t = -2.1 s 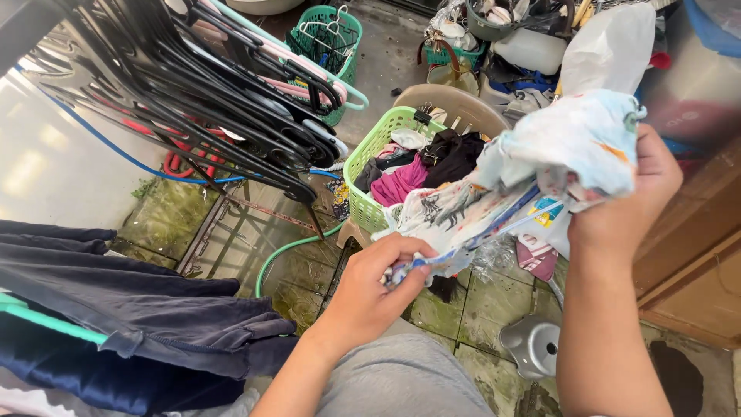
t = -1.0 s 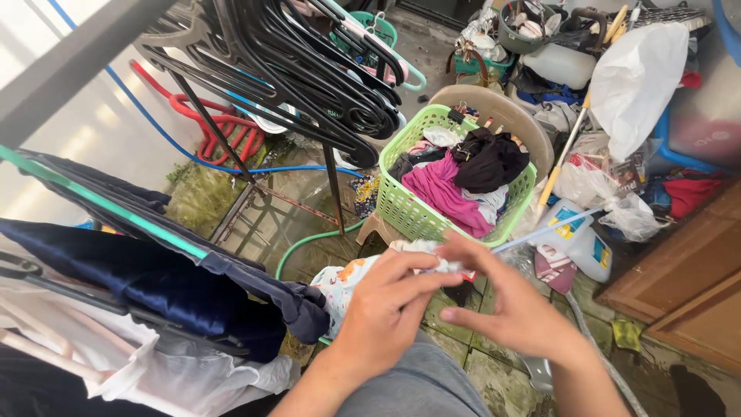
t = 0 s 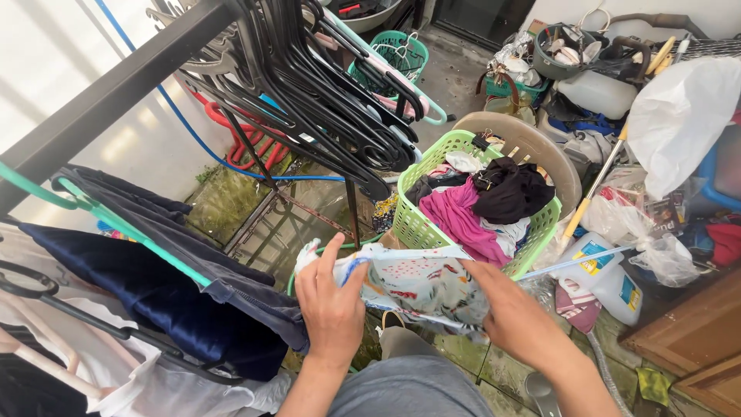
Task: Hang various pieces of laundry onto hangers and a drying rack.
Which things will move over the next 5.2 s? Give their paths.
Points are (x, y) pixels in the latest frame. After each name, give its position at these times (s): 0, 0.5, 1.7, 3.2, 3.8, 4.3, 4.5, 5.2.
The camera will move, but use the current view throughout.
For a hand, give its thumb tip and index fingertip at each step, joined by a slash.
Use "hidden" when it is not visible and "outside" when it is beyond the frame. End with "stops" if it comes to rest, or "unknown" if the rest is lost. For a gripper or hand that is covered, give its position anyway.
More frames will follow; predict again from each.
light blue patterned child's shirt: (419, 285) (436, 278) (370, 271) (365, 292) (440, 327) (400, 318) (385, 312) (443, 311)
black plastic hanger: hidden hidden (371, 31) (465, 327) (495, 345) (471, 298) (435, 281) (475, 291)
left hand: (352, 284)/(364, 259) (363, 292)/(376, 250) (355, 298)/(366, 251) (423, 353)/(440, 317) (432, 318)/(435, 296) (410, 298)/(407, 284) (379, 284)/(375, 272) (410, 293)/(413, 277)
right hand: (494, 310)/(465, 252) (496, 296)/(467, 256) (366, 39)/(371, 27) (438, 334)/(436, 330) (476, 343)/(456, 315) (441, 324)/(443, 312) (466, 311)/(470, 303) (527, 290)/(508, 286)

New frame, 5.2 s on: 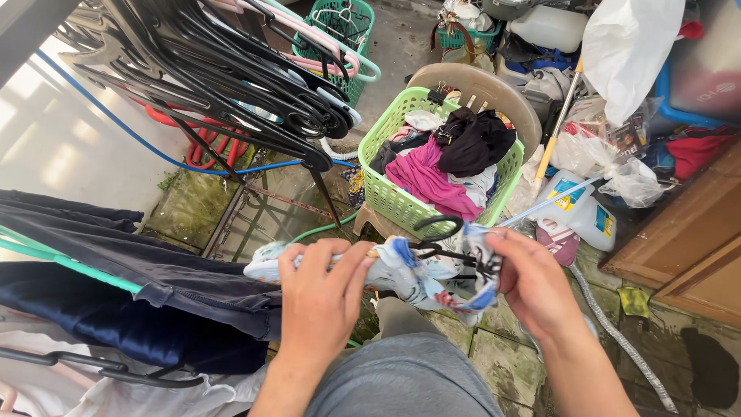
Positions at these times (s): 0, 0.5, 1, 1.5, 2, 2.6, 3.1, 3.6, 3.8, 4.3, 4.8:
light blue patterned child's shirt: (411, 278) (412, 288) (427, 282) (424, 278) (405, 272) (431, 277) (438, 285) (438, 267) (431, 261) (420, 291) (285, 269)
black plastic hanger: (440, 253) (440, 250) (456, 255) (481, 248) (489, 232) (485, 242) (476, 238) (425, 218) (426, 224) (410, 241) (230, 208)
left hand: (369, 266)/(369, 249) (367, 260)/(365, 246) (382, 260)/(385, 242) (368, 252)/(361, 226) (278, 228)/(284, 224) (354, 247)/(353, 233) (362, 252)/(350, 242) (303, 246)/(292, 249) (300, 247)/(290, 250) (316, 256)/(287, 229) (279, 304)/(240, 285)
right hand: (496, 242)/(478, 241) (505, 284)/(497, 257) (507, 273)/(502, 260) (507, 279)/(508, 262) (530, 268)/(532, 251) (532, 270)/(531, 251) (529, 269)/(525, 244) (594, 248)/(591, 239) (603, 260)/(596, 223) (484, 273)/(477, 261) (326, 253)/(320, 236)

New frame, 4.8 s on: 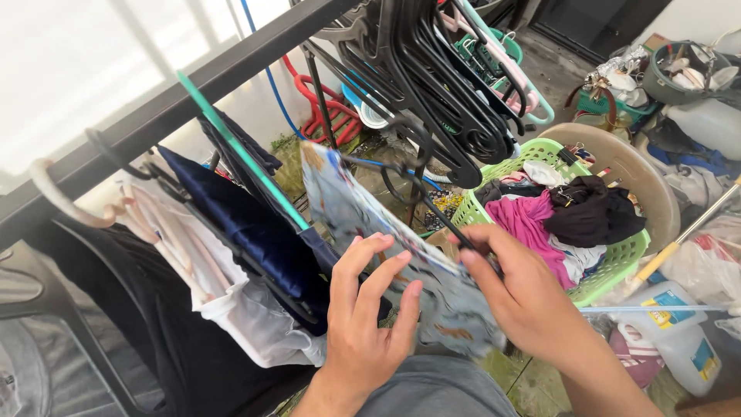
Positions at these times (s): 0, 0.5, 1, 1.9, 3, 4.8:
light blue patterned child's shirt: (394, 255) (294, 149) (356, 166) stops
black plastic hanger: (411, 185) (296, 95) (317, 130) stops
pink garment: (527, 222) (527, 222) (527, 222) (506, 191) stops
white polo shirt with striped collar: (581, 257) (581, 257) (581, 257) (581, 257) (561, 244) hidden
left hand: (416, 285)/(401, 255) (393, 291)/(376, 265) (468, 293)/(474, 281) (504, 260)/(512, 242) (518, 257)/(523, 241) (624, 260)/(635, 198)
right hand: (464, 257)/(459, 239) (337, 157)/(335, 131) (455, 261)/(449, 247) (507, 182)/(490, 187) (540, 250)/(558, 251) unknown

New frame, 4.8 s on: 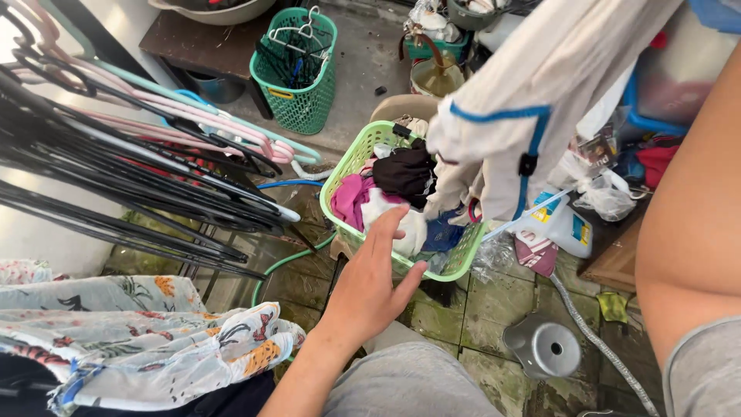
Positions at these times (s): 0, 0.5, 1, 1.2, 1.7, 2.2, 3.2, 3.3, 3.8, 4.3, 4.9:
white polo shirt with striped collar: hidden hidden (480, 240) (331, 289) (255, 387) (350, 399) (386, 349) (378, 350) (358, 357) (375, 364) (394, 343)
left hand: (423, 270)/(403, 209) (465, 208)/(410, 128) (471, 284)/(467, 256) (456, 343)/(478, 344) outside (342, 360)/(351, 356) (282, 340)/(293, 318) (278, 342)/(292, 317) (281, 344)/(274, 318) (277, 353)/(285, 338) (306, 360)/(300, 355)

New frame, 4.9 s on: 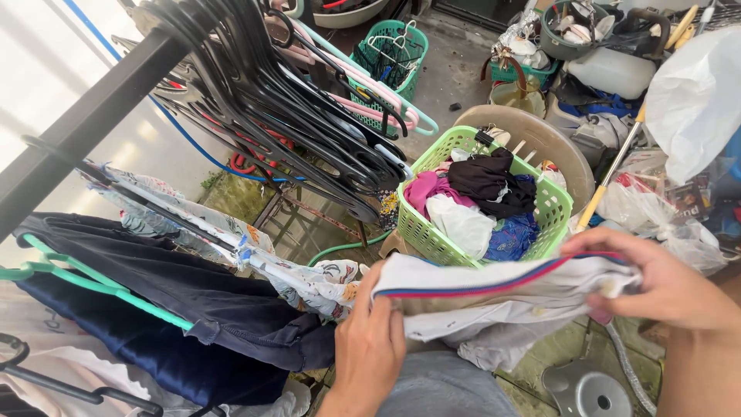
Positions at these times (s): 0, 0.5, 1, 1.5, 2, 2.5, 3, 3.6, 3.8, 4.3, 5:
white polo shirt with striped collar: (498, 301) (412, 286) (391, 286) (402, 288) (389, 281) (393, 273) (417, 260) (432, 253) (427, 278) (489, 307) (451, 315)
pale blue plastic hanger: (398, 98) (398, 98) (398, 98) (301, 68) (323, 35) (534, 177) (584, 360) (543, 363) (531, 363) (580, 364) (546, 337)
left hand: (393, 309)/(389, 302) (423, 332)/(419, 327) (388, 315)/(386, 306) (393, 316)/(392, 302) (392, 316)/(389, 307) (388, 292)/(386, 274) (404, 266)/(406, 242) (422, 263)/(425, 233) (478, 335)/(487, 311) (499, 324)/(512, 277) (467, 301)/(454, 287)
right hand: (593, 301)/(572, 257) (411, 142)/(398, 125) (341, 131)/(339, 127) (323, 131)/(315, 101) (347, 92)/(356, 83) (599, 229)/(584, 221) (663, 411)/(644, 380) (573, 398)/(553, 359) (492, 353)/(489, 334) (539, 350)/(529, 352) (501, 351)/(483, 325)

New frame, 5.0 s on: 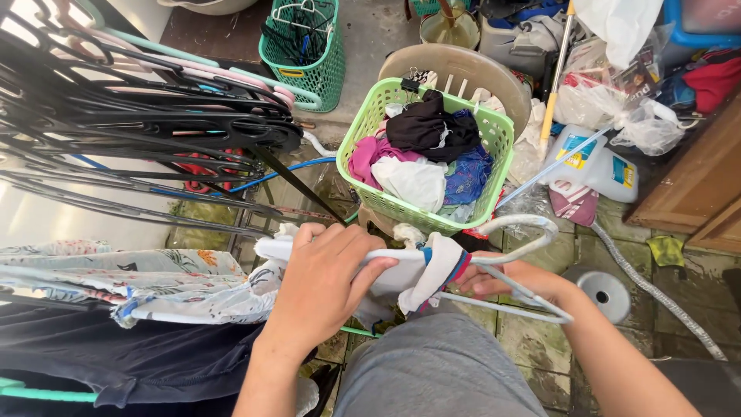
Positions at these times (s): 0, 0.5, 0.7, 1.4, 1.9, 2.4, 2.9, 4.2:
white polo shirt with striped collar: (405, 276) (389, 283) (400, 258) (441, 243) (427, 265) (442, 260) (400, 259) (156, 278)
pale blue plastic hanger: (475, 272) (458, 262) (440, 243) (465, 219) (436, 237) (470, 225) (417, 227) (39, 214)
left hand: (390, 264)/(376, 254) (362, 275)/(348, 262) (339, 266)/(324, 258) (361, 254)/(351, 240) (349, 254)/(340, 243) (314, 261)/(305, 247) (281, 279)/(230, 257) (238, 315)/(142, 312)
right hand: (474, 290)/(455, 270) (421, 257)/(416, 255) (500, 221)/(486, 229) (527, 213)/(536, 200) (516, 271)/(500, 228) (564, 257)/(550, 236) (505, 272)/(485, 239) (187, 263)/(167, 233)

